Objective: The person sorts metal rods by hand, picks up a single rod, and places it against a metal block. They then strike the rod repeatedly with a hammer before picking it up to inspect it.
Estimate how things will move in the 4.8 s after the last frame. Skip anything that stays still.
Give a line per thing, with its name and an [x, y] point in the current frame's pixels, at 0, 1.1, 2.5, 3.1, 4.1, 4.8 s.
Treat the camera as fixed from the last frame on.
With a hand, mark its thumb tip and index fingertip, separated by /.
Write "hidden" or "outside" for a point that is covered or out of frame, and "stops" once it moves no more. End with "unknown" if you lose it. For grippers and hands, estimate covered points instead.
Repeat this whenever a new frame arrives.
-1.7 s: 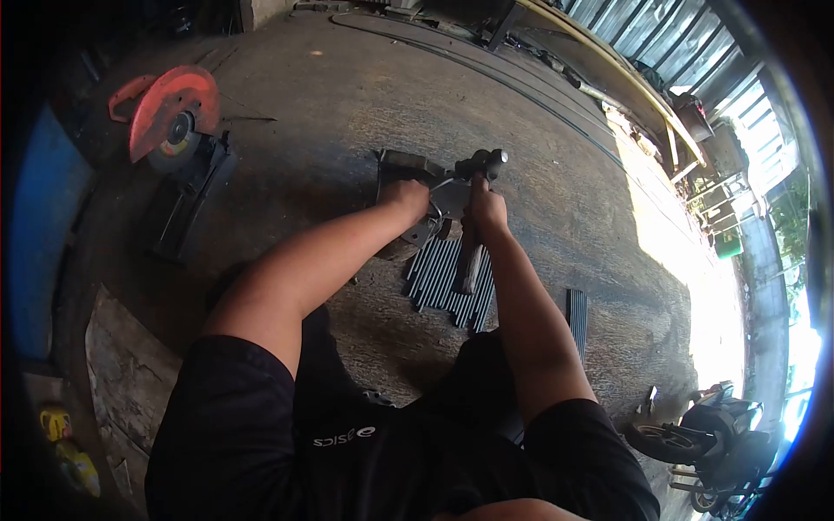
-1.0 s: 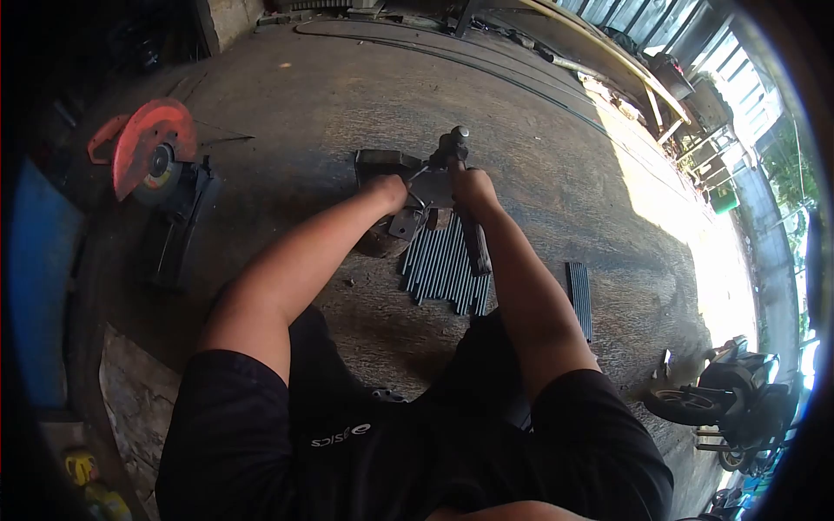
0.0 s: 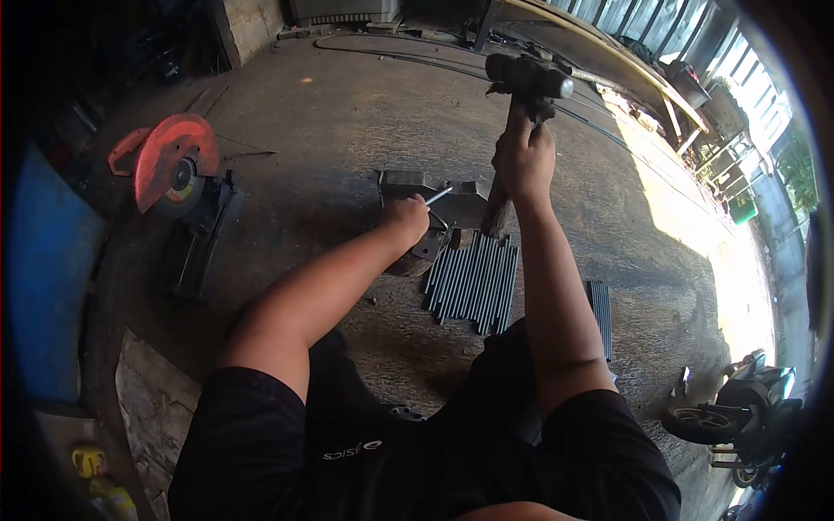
ball-peen hammer with wooden handle: [516, 128] [495, 174] [511, 151] [483, 179] [495, 177] [476, 203]
left hand: [425, 208]/[414, 209] [421, 209]/[418, 208] [424, 205]/[421, 203] [423, 206]/[418, 204] [430, 221]/[420, 221] [416, 226]/[412, 220]
right hand: [512, 110]/[507, 127] [485, 153]/[495, 177] [517, 130]/[505, 153] [476, 162]/[486, 176] [486, 162]/[496, 176] [464, 187]/[480, 202]

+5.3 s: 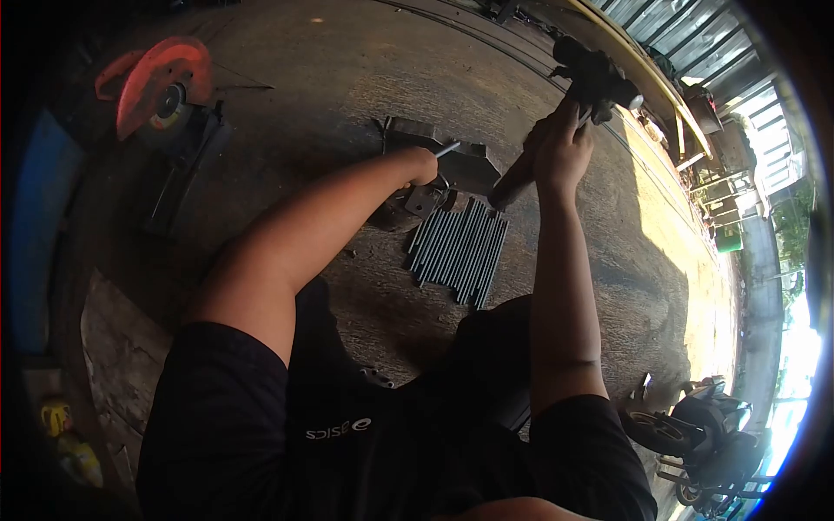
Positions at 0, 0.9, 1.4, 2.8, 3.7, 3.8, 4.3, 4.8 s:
ball-peen hammer with wooden handle: [558, 126] [528, 151] [557, 128] [489, 168] [503, 163] [530, 132] [496, 170] [489, 166]
left hand: [432, 170]/[415, 178] [435, 150]/[422, 162] [437, 151]/[418, 173] [434, 159]/[419, 163] [434, 161]/[421, 160] [436, 160]/[421, 160] [438, 162]/[421, 167] [448, 158]/[426, 164]
right hand: [565, 101]/[545, 119] [551, 120]/[524, 136] [554, 109]/[545, 126] [483, 147]/[492, 160] [494, 146]/[499, 167] [525, 112]/[525, 134] [483, 165]/[490, 170] [474, 158]/[492, 166]

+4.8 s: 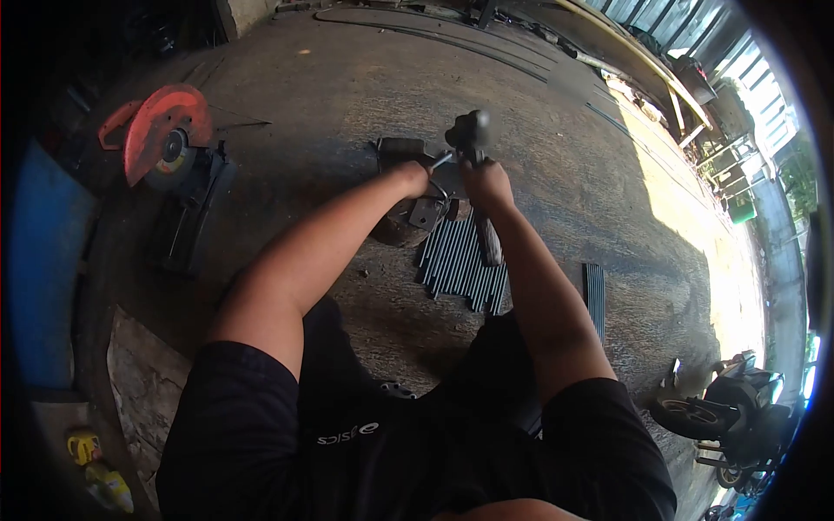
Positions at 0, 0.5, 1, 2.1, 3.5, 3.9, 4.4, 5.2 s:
ball-peen hammer with wooden handle: [478, 172] [514, 119] [532, 123] [485, 176] [511, 153] [483, 171] [543, 106] [507, 147]
right hand: [462, 166]/[482, 171] [501, 104]/[508, 116] [531, 100]/[525, 120] [471, 165]/[479, 183] [505, 135]/[506, 153] [471, 162]/[486, 162] [540, 81]/[536, 92] [494, 141]/[503, 148]

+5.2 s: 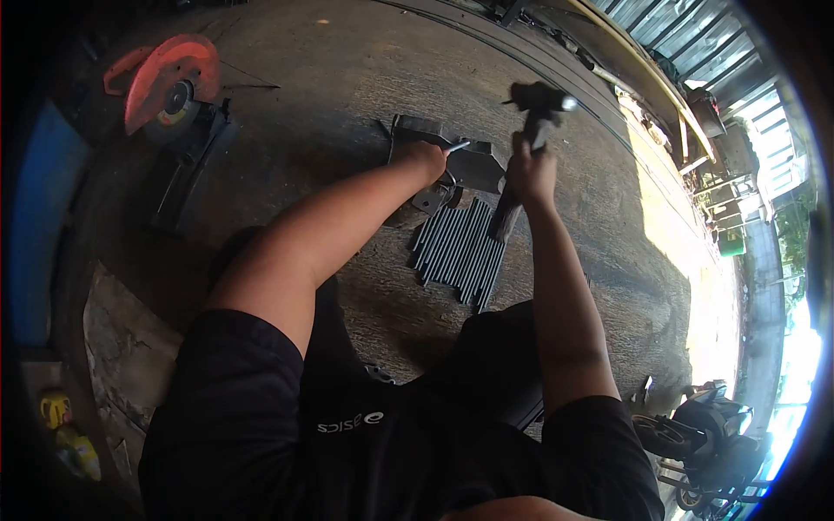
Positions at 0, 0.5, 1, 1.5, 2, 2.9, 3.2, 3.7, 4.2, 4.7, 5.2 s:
ball-peen hammer with wooden handle: [528, 146] [590, 134] [517, 149] [498, 168] [507, 148] [502, 168] [558, 113] [538, 125] [510, 170] [504, 159] [581, 117]
left hand: [448, 153]/[427, 164] [447, 155]/[429, 160] [447, 159]/[429, 161] [439, 154]/[426, 154] [438, 155]/[429, 153] [429, 157]/[424, 157] [438, 156]/[426, 158] [448, 155]/[434, 157] [448, 155]/[427, 159] [454, 145]/[435, 166] [453, 147]/[429, 171]
right hand: [517, 137]/[523, 147] [588, 113]/[582, 120] [507, 139]/[508, 152] [488, 159]/[492, 175] [495, 144]/[510, 153] [494, 157]/[496, 175] [545, 96]/[539, 110] [530, 112]/[530, 126] [496, 167]/[504, 175] [500, 146]/[508, 156] [574, 95]/[563, 106]

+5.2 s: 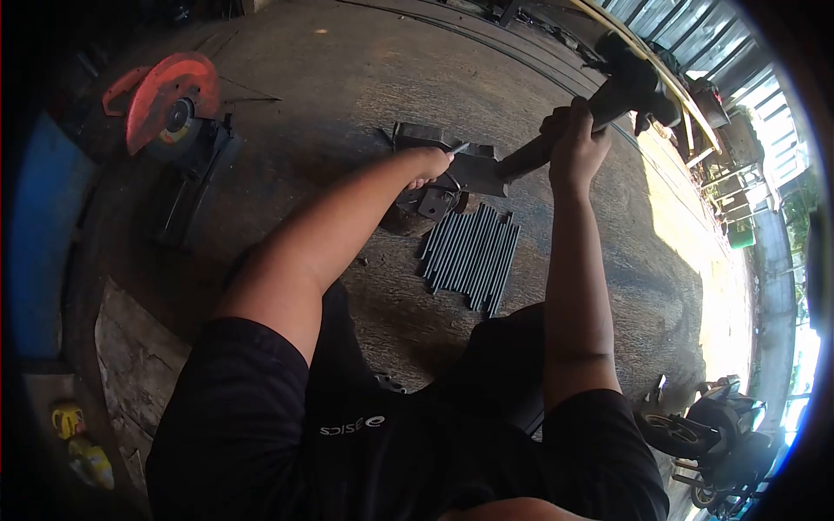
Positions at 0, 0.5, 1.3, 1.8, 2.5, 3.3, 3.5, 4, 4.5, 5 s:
ball-peen hammer with wooden handle: [581, 120] [549, 136] [569, 123] [545, 138] [544, 129] [557, 144] [505, 180] [559, 124] [522, 137] [509, 179]
left hand: [455, 154]/[432, 180] [455, 157]/[428, 177] [458, 160]/[436, 167] [452, 160]/[442, 167] [451, 163]/[431, 166] [440, 161]/[429, 157] [445, 163]/[435, 159] [438, 160]/[435, 160] stops
right hand: [572, 97]/[562, 109] [539, 123]/[535, 134] [546, 110]/[550, 116] [528, 132]/[531, 143] [529, 128]/[537, 136] [542, 136]/[545, 144] [494, 175]/[504, 182] [539, 114]/[542, 125] [511, 136]/[518, 142] [495, 177]/[503, 181]

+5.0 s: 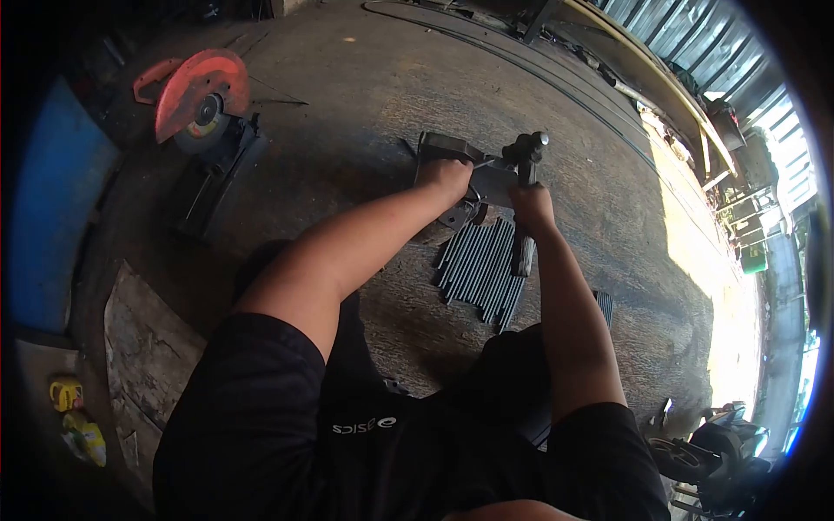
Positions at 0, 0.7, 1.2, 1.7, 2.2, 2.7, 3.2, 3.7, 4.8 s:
ball-peen hammer with wooden handle: [526, 189] [526, 200] [492, 254] [465, 309] [448, 289] [410, 295] stops
short steel rod: [467, 169] [465, 174] [456, 182] [426, 223] [450, 238] [467, 213] [463, 189] [459, 204] [442, 204]
left hand: [461, 169]/[459, 169] [461, 176]/[460, 174] [449, 188]/[450, 185] [445, 218]/[445, 225] [466, 222]/[473, 235] [485, 192]/[486, 205] [476, 153]/[478, 162] [479, 97]/[498, 114] [444, 56]/[476, 83]
right hand: [514, 190]/[521, 196] [502, 202]/[508, 206] [495, 229]/[497, 243] [438, 283]/[438, 295] [430, 286]/[429, 286] [460, 232]/[452, 232] [453, 226]/[449, 212] [438, 239]/[445, 218] [442, 236]/[428, 228]

